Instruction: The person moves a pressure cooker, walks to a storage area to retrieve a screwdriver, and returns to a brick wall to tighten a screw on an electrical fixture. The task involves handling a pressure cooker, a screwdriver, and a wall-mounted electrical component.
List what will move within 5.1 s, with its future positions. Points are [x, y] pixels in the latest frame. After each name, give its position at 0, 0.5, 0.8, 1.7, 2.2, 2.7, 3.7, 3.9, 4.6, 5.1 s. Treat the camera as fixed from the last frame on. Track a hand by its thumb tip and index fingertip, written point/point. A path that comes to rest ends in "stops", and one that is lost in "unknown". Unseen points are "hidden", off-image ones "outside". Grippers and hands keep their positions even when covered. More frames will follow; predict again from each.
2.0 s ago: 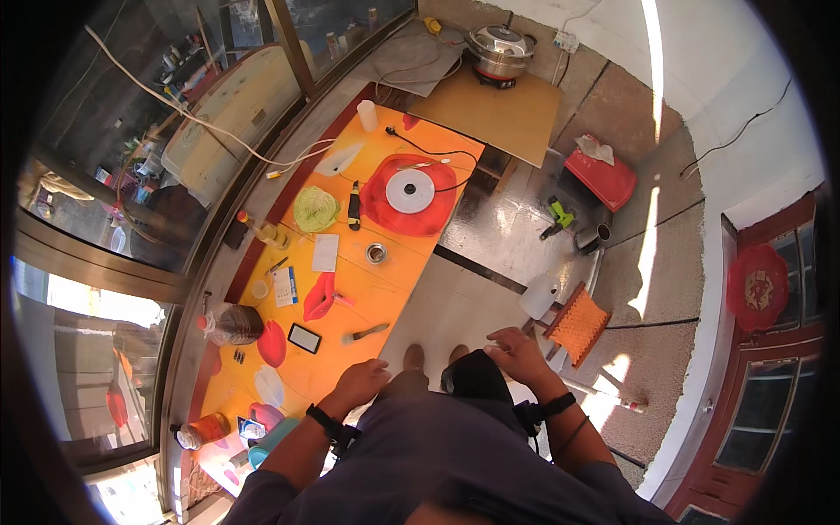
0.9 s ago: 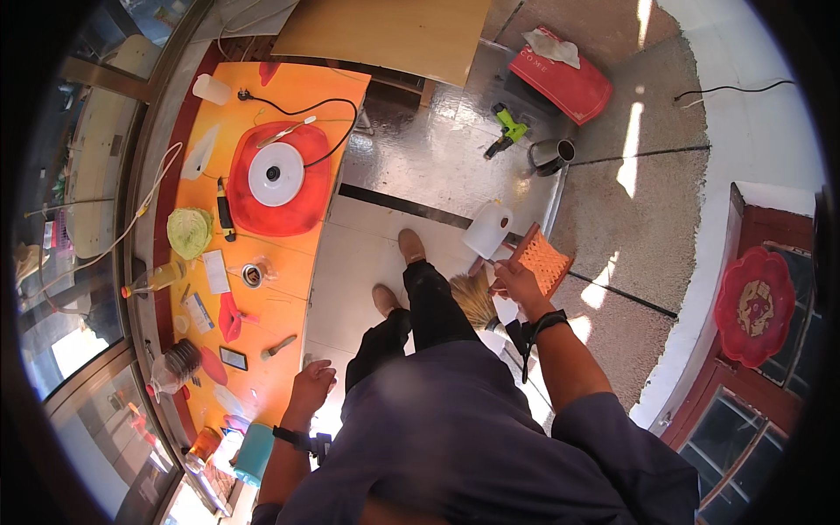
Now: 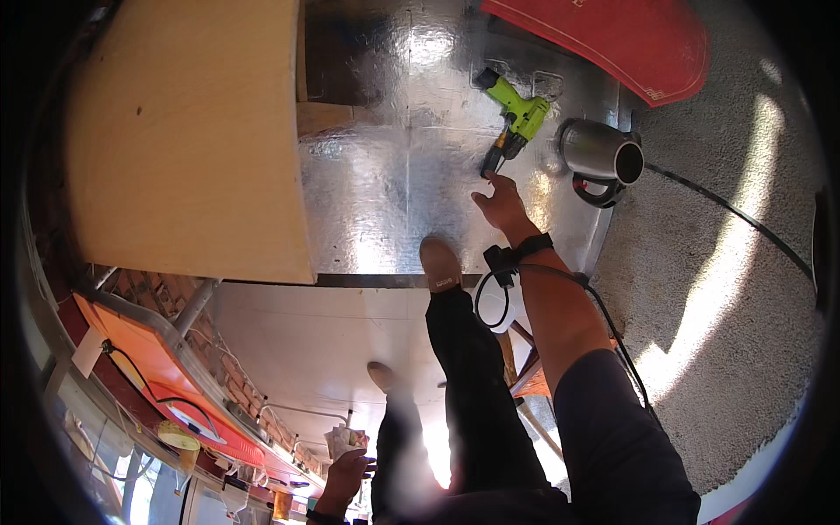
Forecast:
green and yellow screwdriver: [497, 150] [494, 151] [480, 193] outside outside outside outside outside [343, 510] [326, 500]
left hand: [363, 461]/[366, 454] [362, 452]/[366, 449] [379, 455]/[386, 452] outside outside outside outside outside [335, 507]/[336, 506] [317, 495]/[319, 493]
right hand: [473, 196]/[489, 173] [462, 174]/[480, 161] [466, 222]/[468, 216] outside outside outside outside outside [345, 511]/[345, 506] [331, 500]/[333, 497]

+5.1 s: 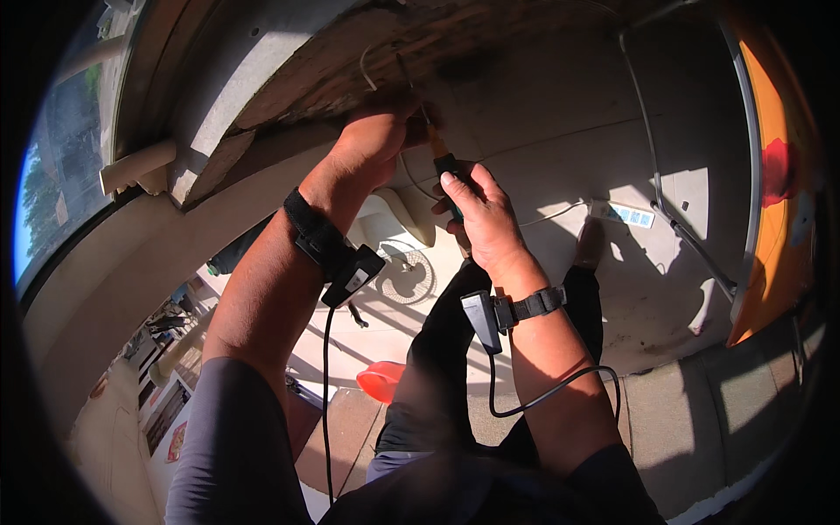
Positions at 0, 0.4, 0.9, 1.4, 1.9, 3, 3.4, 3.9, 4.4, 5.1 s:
green and yellow screwdriver: [438, 148] [433, 123] [424, 121] [425, 119] [421, 118] [425, 114] [431, 116] [424, 112] stops
left hand: [421, 91]/[432, 102] [415, 64]/[424, 65] [405, 65]/[416, 70] [403, 66]/[415, 74] [399, 65]/[410, 72] [406, 62]/[416, 73] [407, 57]/[415, 66] [400, 55]/[411, 66] [396, 56]/[407, 67] [395, 52]/[404, 64]
right hand: [445, 176]/[446, 177] [445, 143]/[443, 151] [436, 146]/[439, 157] [443, 140]/[445, 151] [430, 148]/[439, 159] [438, 137]/[441, 151] [433, 135]/[444, 145] [449, 126]/[438, 150] [431, 132]/[435, 146] [442, 124]/[426, 150]

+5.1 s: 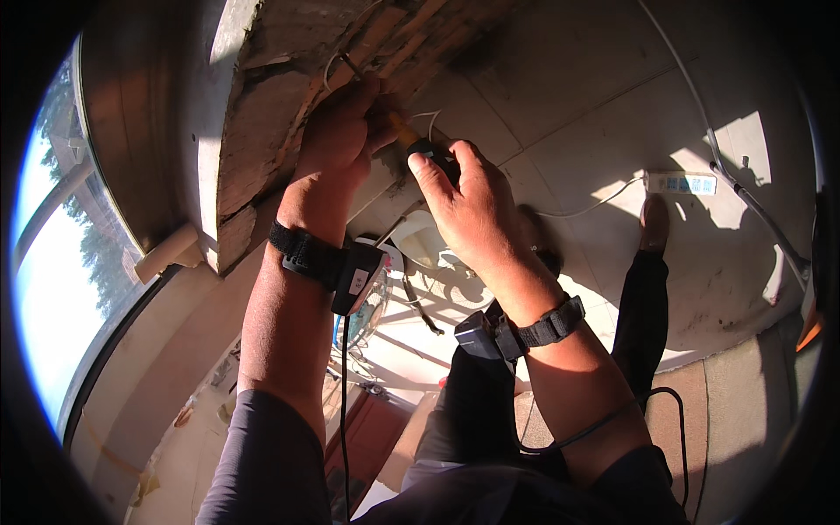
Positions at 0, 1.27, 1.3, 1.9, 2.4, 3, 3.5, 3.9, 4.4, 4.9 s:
green and yellow screwdriver: [407, 134] [399, 135] [400, 137] [406, 137] [408, 135] [400, 135] [407, 128] [489, 235] [229, 232] [151, 241]
left hand: [364, 79]/[382, 86] [358, 76]/[381, 86] [360, 77]/[382, 87] [362, 76]/[383, 85] [363, 74]/[383, 86] [359, 73]/[380, 85] [363, 68]/[382, 79] [465, 199]/[487, 202] [242, 285]/[232, 239] [158, 279]/[148, 249]
right hand: [427, 149]/[424, 179] [430, 145]/[412, 176] [431, 145]/[416, 176] [424, 149]/[422, 168] [426, 148]/[433, 165] [418, 144]/[419, 175] [431, 132]/[426, 170] [502, 270]/[492, 265] [520, 393]/[546, 303] [607, 381]/[630, 309]

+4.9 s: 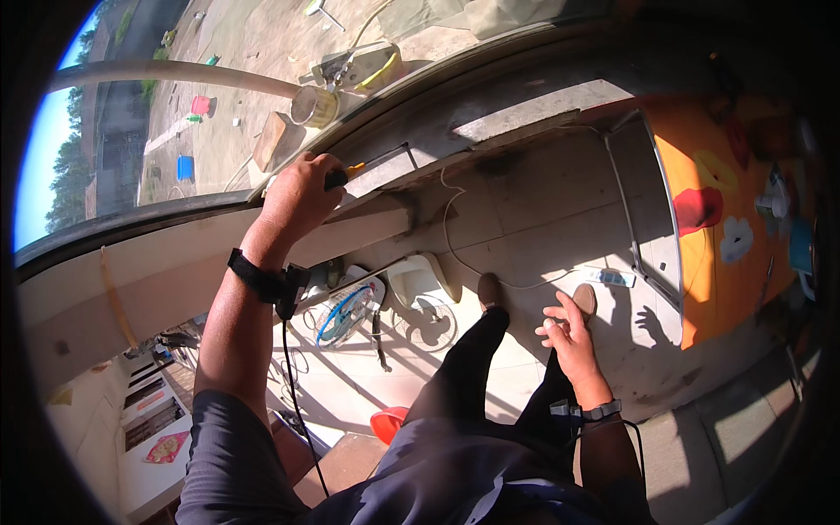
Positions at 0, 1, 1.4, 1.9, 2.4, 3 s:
green and yellow screwdriver: [350, 171] [379, 141] [379, 141] [379, 141] [379, 141] hidden
left hand: [337, 192]/[336, 172] [345, 143]/[327, 116] [447, 395]/[438, 383] [477, 454]/[471, 442] [472, 494]/[472, 488] [448, 499]/[447, 492]
right hand: [548, 322]/[558, 295] [598, 340]/[606, 312] [637, 340]/[637, 306] [560, 411]/[555, 386] [460, 444]/[462, 421] [242, 509]/[219, 485]

